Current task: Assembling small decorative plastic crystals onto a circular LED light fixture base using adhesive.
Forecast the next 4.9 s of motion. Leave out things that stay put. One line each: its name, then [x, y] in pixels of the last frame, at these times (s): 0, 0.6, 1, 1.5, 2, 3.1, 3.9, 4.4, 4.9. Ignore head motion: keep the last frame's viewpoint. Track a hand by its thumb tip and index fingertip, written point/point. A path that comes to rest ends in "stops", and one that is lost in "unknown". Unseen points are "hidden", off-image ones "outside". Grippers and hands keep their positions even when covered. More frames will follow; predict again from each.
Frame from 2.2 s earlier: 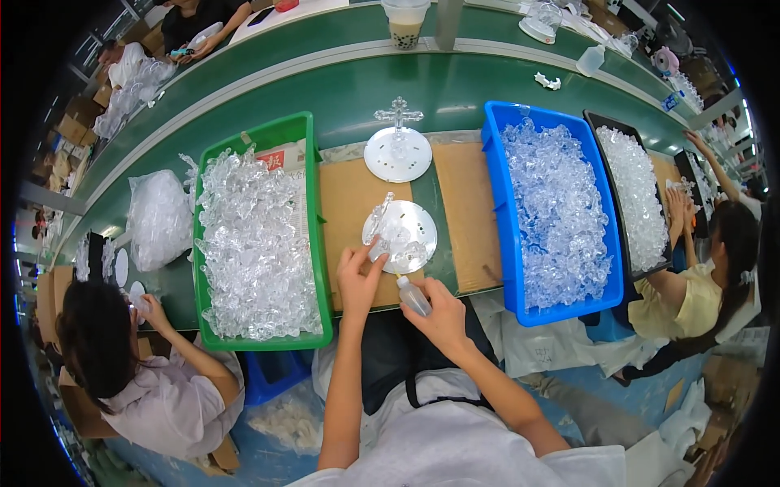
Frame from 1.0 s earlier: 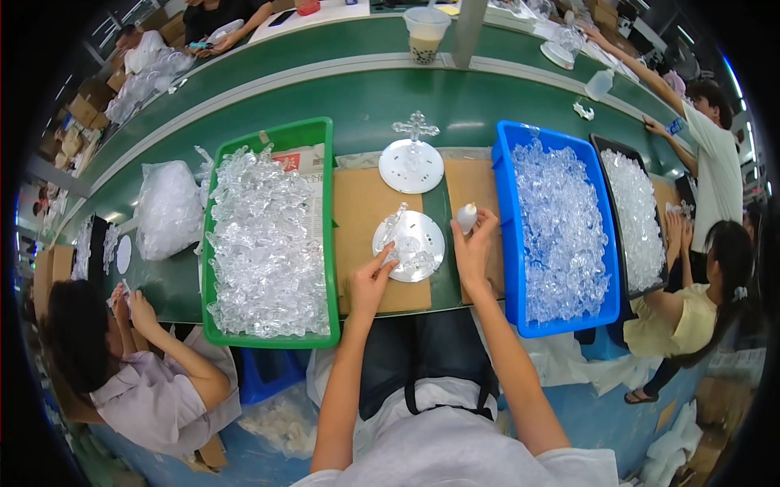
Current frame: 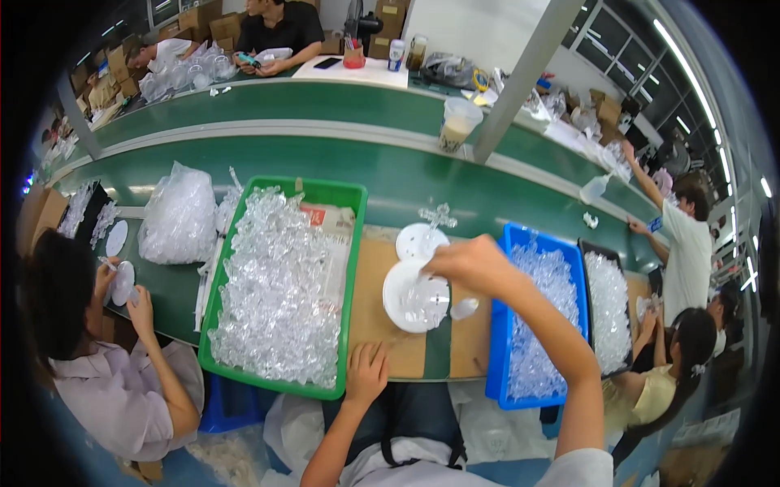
round base with crystal cross: [416, 296] [496, 189] [591, 246] stops
round base with crystal cross: [422, 242] [422, 242] [416, 252] [398, 319] stops
large clear plastic crystal: hidden hidden hidden [313, 256] [398, 323] [397, 335] [392, 332] stops
left hand: [387, 359]/[385, 344] [385, 359]/[384, 346] [393, 403]/[398, 388] [323, 278]/[323, 272] [406, 355]/[399, 336] [403, 368]/[402, 344] [402, 365]/[399, 341] [394, 364]/[395, 340] [392, 365]/[394, 343]
right hand: [445, 269]/[435, 265] [471, 160]/[481, 154] [428, 228]/[427, 216] [444, 277]/[432, 247] [398, 333]/[390, 319] [400, 335]/[404, 324] [388, 330]/[397, 324] [507, 352]/[507, 344] [530, 356]/[532, 346]

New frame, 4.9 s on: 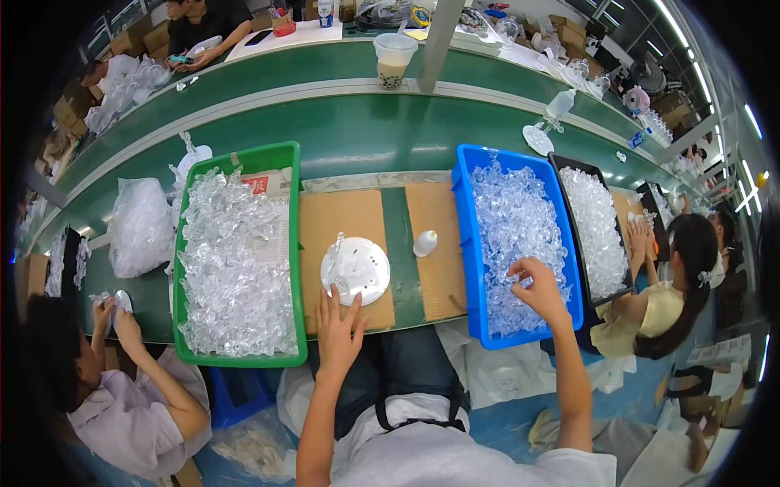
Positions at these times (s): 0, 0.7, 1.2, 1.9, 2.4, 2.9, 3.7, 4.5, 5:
small glue bottle: [425, 243] [425, 243] [425, 243] [421, 255] [396, 318] [394, 315] [419, 291] [377, 312] [384, 313]
small clear plastic crystal: [516, 278] [359, 290] [351, 283] [380, 269] stops
left hand: [363, 319]/[360, 296] [364, 319]/[357, 301] [364, 318]/[358, 299] [362, 302]/[357, 286] [357, 302]/[354, 286] [356, 302]/[353, 287] [362, 303]/[356, 287] [352, 277]/[341, 269] [351, 281]/[343, 267]
right hand: [509, 287]/[509, 275] [396, 290]/[388, 278] [380, 287]/[368, 283] [413, 267]/[429, 250] [393, 328]/[395, 309] [390, 323]/[392, 306] [411, 301]/[423, 280] [370, 320]/[381, 306] [377, 323]/[385, 305]

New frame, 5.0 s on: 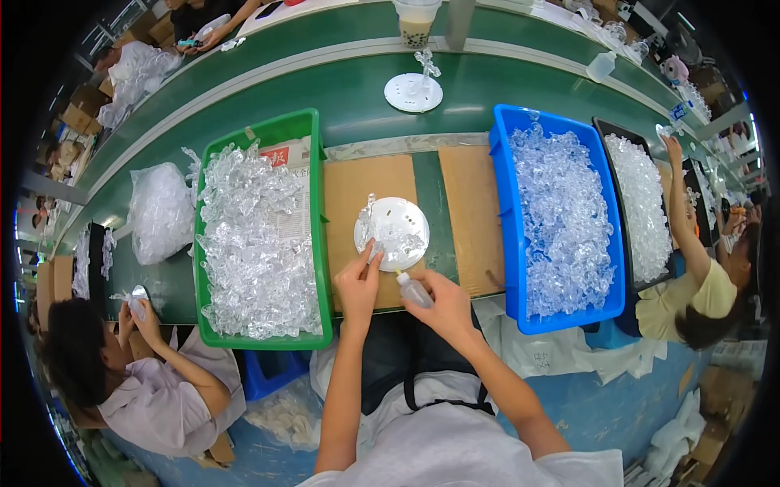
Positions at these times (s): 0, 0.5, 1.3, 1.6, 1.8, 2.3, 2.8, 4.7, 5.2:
small glue bottle: [414, 291] [461, 237] [455, 240] stops
round base with crystal cross: [391, 234] [391, 234] [391, 234] [391, 234] [391, 234] [391, 234] [385, 178] [482, 90] [482, 90]
small clear plastic crystal: [408, 243] [408, 243] [373, 255] [370, 259] [367, 255] [379, 246] hidden hidden hidden
large clear plastic crystal: hidden hidden hidden hidden hidden hidden hidden [356, 260] [397, 253]
left hand: [381, 255]/[372, 239] [379, 256]/[371, 240] [380, 273]/[369, 260] [382, 272]/[369, 258] [381, 273]/[367, 257] [383, 272]/[371, 255] [373, 278]/[357, 262] [344, 264]/[337, 240] [388, 267]/[374, 249]
right hand: [408, 299]/[416, 280] [447, 244]/[472, 228] [407, 255]/[413, 240] [407, 256]/[412, 242] [418, 248]/[421, 233] [429, 242]/[431, 232] [395, 138]/[393, 139] [374, 293]/[373, 260] [404, 262]/[407, 241]

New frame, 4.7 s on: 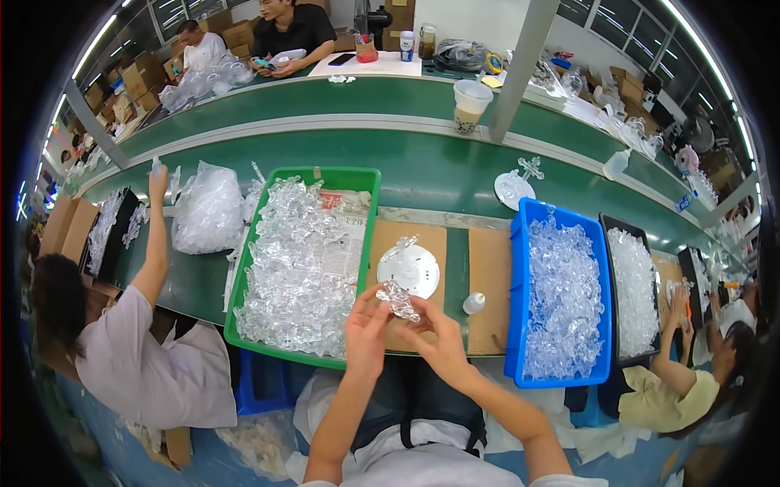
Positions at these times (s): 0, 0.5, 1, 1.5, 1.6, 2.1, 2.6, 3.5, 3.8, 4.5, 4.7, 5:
large clear plastic crystal: [397, 300] [426, 303] [413, 300] [402, 301] stops
small clear plastic crystal: hidden hidden hidden hidden hidden hidden [561, 289] [428, 307] stops
left hand: [385, 301]/[380, 282] [415, 314]/[405, 297] [414, 332]/[410, 314] [417, 342]/[413, 323] [418, 341]/[414, 318] [418, 342]/[417, 317] [417, 342]/[416, 318] [417, 341]/[413, 323] [416, 339]/[414, 312] [416, 334]/[417, 308] [416, 327]/[416, 303] [412, 325]/[411, 303]
right hand: [404, 330]/[408, 303] [429, 313]/[433, 297] [415, 300]/[423, 295] [404, 305]/[412, 299] [404, 303]/[413, 299] [488, 319]/[492, 301] [536, 301]/[553, 286] [433, 310]/[442, 308] [433, 309]/[442, 305] [431, 302]/[438, 296] stops

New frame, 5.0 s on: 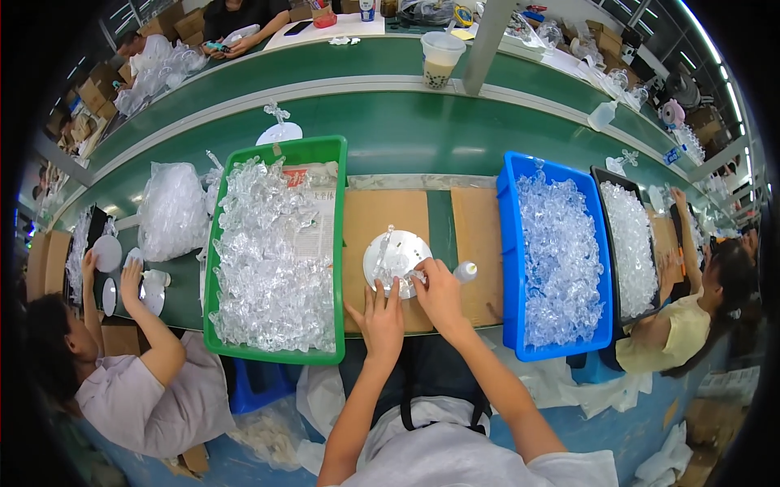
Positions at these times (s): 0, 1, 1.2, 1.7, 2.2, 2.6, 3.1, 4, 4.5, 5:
small glue bottle: [464, 272] [464, 272] [464, 272] [464, 272] [464, 272] [464, 272] [464, 272] [438, 315] [440, 312] [442, 306]
right hand: [416, 276]/[421, 269] [419, 274]/[426, 269] [418, 274]/[425, 268] [422, 272]/[428, 266] [420, 274]/[426, 268] [416, 275]/[420, 269] [458, 299]/[489, 277] [439, 322]/[446, 307] [438, 318]/[444, 306] [440, 312]/[448, 301]

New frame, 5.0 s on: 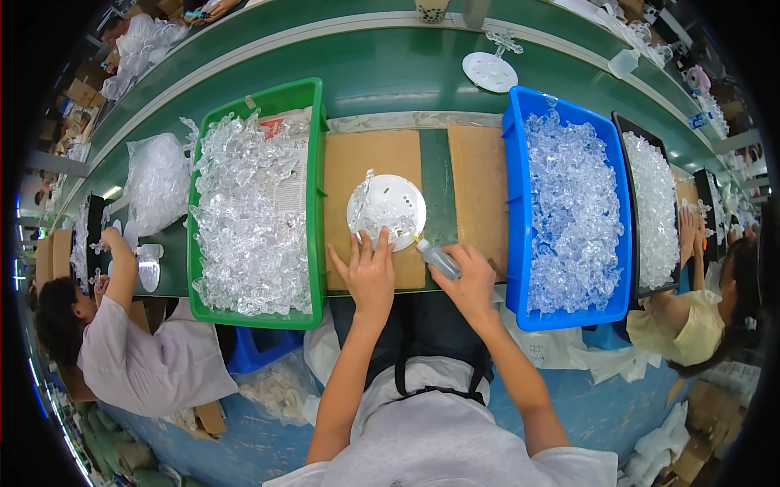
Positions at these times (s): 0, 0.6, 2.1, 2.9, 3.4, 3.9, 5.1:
small glue bottle: [439, 259] [437, 269] [427, 245] [444, 221] [456, 205] stops
round base with crystal cross: [386, 212] [386, 212] [386, 212] [385, 208] [463, 33] stops
round base with crystal cross: [490, 72] [490, 72] [490, 72] [490, 72] [490, 72] [613, 83] outside
left hand: [388, 245]/[383, 227] [388, 243]/[380, 227] [370, 227]/[364, 212] [365, 255]/[359, 244] [363, 270]/[353, 257] [365, 277]/[358, 266] outside
right hand: [437, 267]/[446, 254] [430, 279]/[445, 266] [421, 256]/[438, 239] [380, 185]/[365, 175] [501, 40]/[487, 23] [621, 90]/[621, 88] [416, 156]/[406, 147]

